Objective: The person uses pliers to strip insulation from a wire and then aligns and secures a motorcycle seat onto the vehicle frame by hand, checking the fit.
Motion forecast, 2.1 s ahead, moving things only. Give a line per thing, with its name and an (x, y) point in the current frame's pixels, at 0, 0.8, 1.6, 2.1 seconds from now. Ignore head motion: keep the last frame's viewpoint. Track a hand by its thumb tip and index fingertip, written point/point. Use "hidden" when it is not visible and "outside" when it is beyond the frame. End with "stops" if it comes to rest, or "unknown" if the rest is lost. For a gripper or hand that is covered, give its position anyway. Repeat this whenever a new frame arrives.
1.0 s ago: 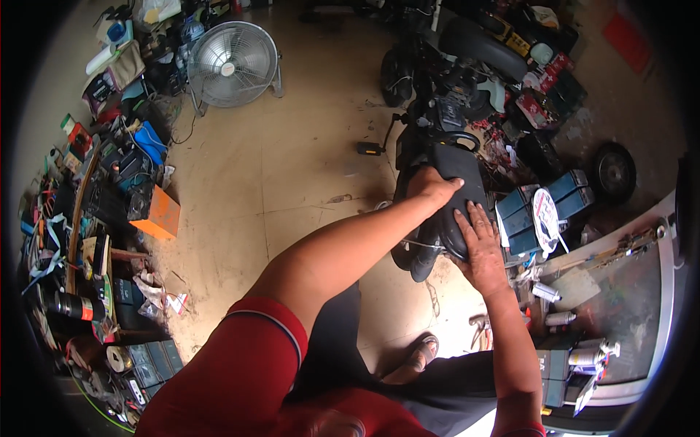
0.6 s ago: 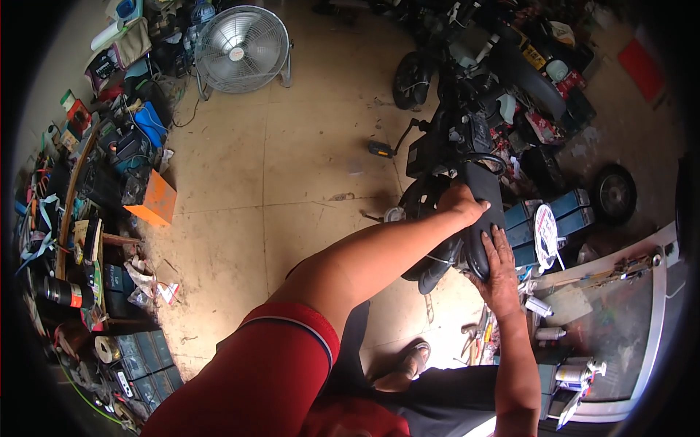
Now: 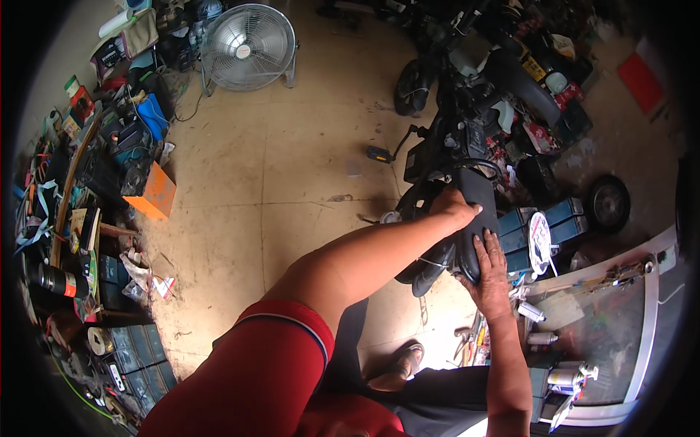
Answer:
black motorcycle seat: (477, 221) (467, 211) (464, 213) (464, 223)
left hand: (481, 207)/(458, 193) (465, 195)/(443, 184) (463, 200)/(439, 185) (458, 208)/(438, 189)
right hand: (460, 279)/(477, 237) (450, 268)/(464, 226) (446, 274)/(461, 231) (444, 286)/(459, 244)

